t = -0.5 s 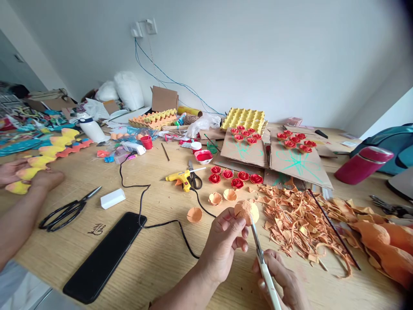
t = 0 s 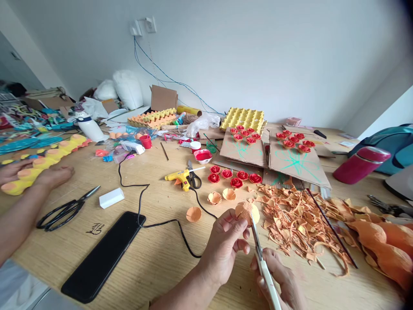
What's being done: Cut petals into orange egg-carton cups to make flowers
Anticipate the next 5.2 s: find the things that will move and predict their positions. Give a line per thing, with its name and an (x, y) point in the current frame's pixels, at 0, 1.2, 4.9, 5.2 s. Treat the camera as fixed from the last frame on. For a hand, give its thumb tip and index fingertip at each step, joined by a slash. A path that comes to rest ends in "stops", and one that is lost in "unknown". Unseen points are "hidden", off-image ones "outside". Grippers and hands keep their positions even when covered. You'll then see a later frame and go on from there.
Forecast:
orange egg-carton cup: (247, 214) (250, 214) (241, 213) (234, 207)
left hand: (248, 220)/(244, 223) (249, 222)/(246, 223) (255, 222)/(247, 223) (242, 213)/(238, 215)

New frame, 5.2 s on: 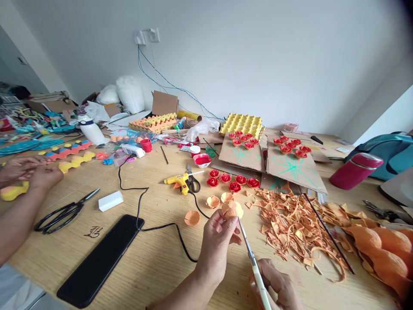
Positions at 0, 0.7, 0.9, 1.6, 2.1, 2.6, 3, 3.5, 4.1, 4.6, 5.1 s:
white-handled scissors: (253, 261) (270, 241) (271, 240) (265, 242) (271, 236) (280, 233) (268, 242) (271, 235) (261, 213) (253, 200) (263, 215)
orange egg-carton cup: (232, 211) (250, 233) (248, 237) (240, 221) (241, 215) stops
orange egg-carton cup: (192, 218) (192, 218) (192, 218) (192, 218) (192, 218) (194, 218) (192, 205) (230, 223) (231, 237) (234, 249) (230, 238)
left hand: (240, 217)/(236, 218) (257, 241)/(248, 230) (257, 249)/(251, 228) (249, 231)/(245, 217) (226, 222)/(230, 223) (196, 226)/(197, 217) (193, 209)/(189, 210) (230, 223)/(224, 230) (234, 234)/(231, 249) (233, 244)/(233, 255) (231, 238)/(227, 237)
right hand: (249, 279)/(257, 295) (268, 262)/(268, 263) (268, 259)/(273, 267) (263, 260)/(268, 268) (270, 251)/(277, 265) (278, 247)/(285, 260) (268, 255)/(274, 264) (272, 246)/(272, 247) (250, 224)/(261, 233) (248, 210)/(254, 213) (261, 226)/(265, 232)

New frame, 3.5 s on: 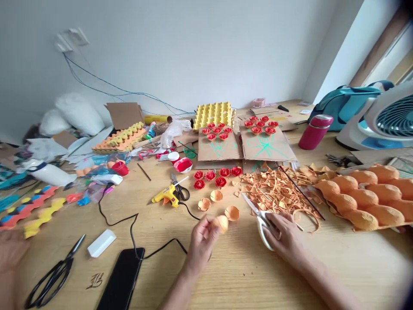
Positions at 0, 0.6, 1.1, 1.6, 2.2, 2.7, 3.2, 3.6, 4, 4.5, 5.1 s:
white-handled scissors: (259, 216) (247, 201) (238, 190) (249, 203) (252, 222) (246, 231) (245, 230) (244, 231) (248, 237) (249, 229) (245, 232)
orange egg-carton cup: (221, 224) (225, 237) (229, 246) (225, 236) (234, 224) (228, 221) (230, 223) (226, 222) (230, 236) (233, 226) (228, 224)
left hand: (220, 224)/(218, 231) (226, 233)/(228, 245) (227, 243)/(231, 250) (225, 236)/(223, 235) (233, 225)/(227, 223) (228, 222)/(225, 222) (231, 225)/(229, 223) (227, 222)/(224, 221) (226, 229)/(228, 217) (231, 226)/(228, 227) (228, 225)/(226, 225)
right hand: (262, 226)/(262, 226) (241, 213)/(251, 217) (236, 200)/(242, 201) (249, 214)/(253, 217) (253, 231)/(257, 236) (250, 242)/(253, 236) (247, 243)/(251, 234) (246, 247)/(251, 238) (248, 247)/(255, 257) (251, 241)/(260, 249) (247, 243)/(252, 236)

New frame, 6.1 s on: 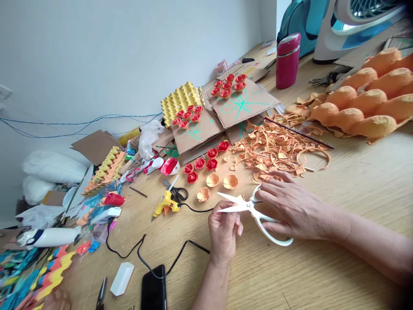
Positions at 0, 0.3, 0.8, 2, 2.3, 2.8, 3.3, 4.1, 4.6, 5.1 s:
white-handled scissors: (252, 207) (253, 208) (254, 209) (254, 213) (254, 211) (254, 197) (253, 208) (254, 211) (256, 211) (259, 194)
orange egg-carton cup: (239, 202) (240, 202) (239, 204) (237, 211) (234, 214) (238, 210) (231, 212) (233, 214) (234, 217) (237, 220)
left hand: (236, 208)/(235, 209) (237, 210)/(235, 210) (237, 211)/(234, 211) (239, 215)/(237, 216) (238, 213)/(236, 215) (236, 212)/(234, 212) (230, 212)/(230, 210) (232, 215)/(232, 215) (234, 215)/(233, 218) (236, 219)/(234, 225)
right hand: (259, 223)/(261, 208) (259, 224)/(261, 212) (262, 226)/(262, 216) (263, 228)/(266, 222) (262, 220)/(272, 222) (259, 208)/(269, 210) (266, 222)/(268, 215) (264, 222)/(268, 217) (263, 221)/(275, 224) (259, 207)/(266, 208)

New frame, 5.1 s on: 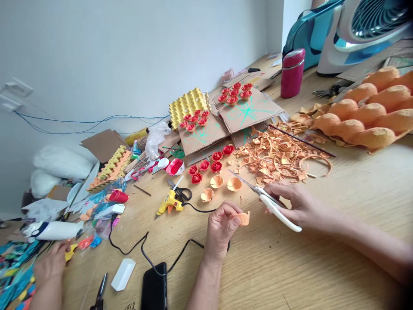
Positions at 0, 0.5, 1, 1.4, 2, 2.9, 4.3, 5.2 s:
white-handled scissors: (263, 195) (254, 202) (254, 197) (263, 188) (255, 201) (254, 209) (255, 217) (256, 218)
orange egg-carton cup: (241, 219) (255, 227) (253, 223) (249, 208) (231, 203) (230, 203) (232, 209) (230, 208)
left hand: (241, 218)/(238, 224) (261, 229)/(251, 222) (250, 215)/(251, 210) (253, 218)/(246, 202) (233, 211)/(232, 209) (236, 212)/(234, 212) (242, 220)/(242, 215) (239, 220)/(239, 213)
right hand: (263, 208)/(269, 210) (255, 231)/(255, 220) (254, 223)/(258, 214) (256, 214)/(260, 205) (257, 217)/(266, 215) (261, 224)/(264, 215) (258, 242)/(259, 228) (262, 238)/(267, 230)

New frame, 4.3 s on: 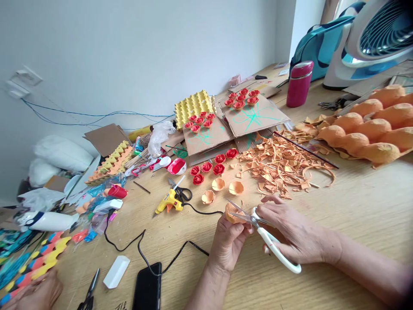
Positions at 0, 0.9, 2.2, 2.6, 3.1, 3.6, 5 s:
white-handled scissors: (256, 222) (257, 224) (259, 212) (260, 190) (264, 189) (264, 193) (262, 210)
orange egg-carton cup: (234, 213) (232, 211) (230, 208) (239, 210) (248, 215) (250, 224) (238, 216)
left hand: (244, 225)/(243, 219) (241, 225)/(240, 217) (231, 216)/(232, 207) (244, 220)/(242, 211) (257, 229)/(254, 213) (250, 223)/(249, 225) (232, 213)/(234, 207)
right hand: (259, 248)/(259, 234) (262, 244)/(268, 237) (260, 222)/(274, 230) (261, 213)/(256, 208) (260, 218)/(260, 209) (257, 219)/(262, 211) (262, 222)/(277, 230)

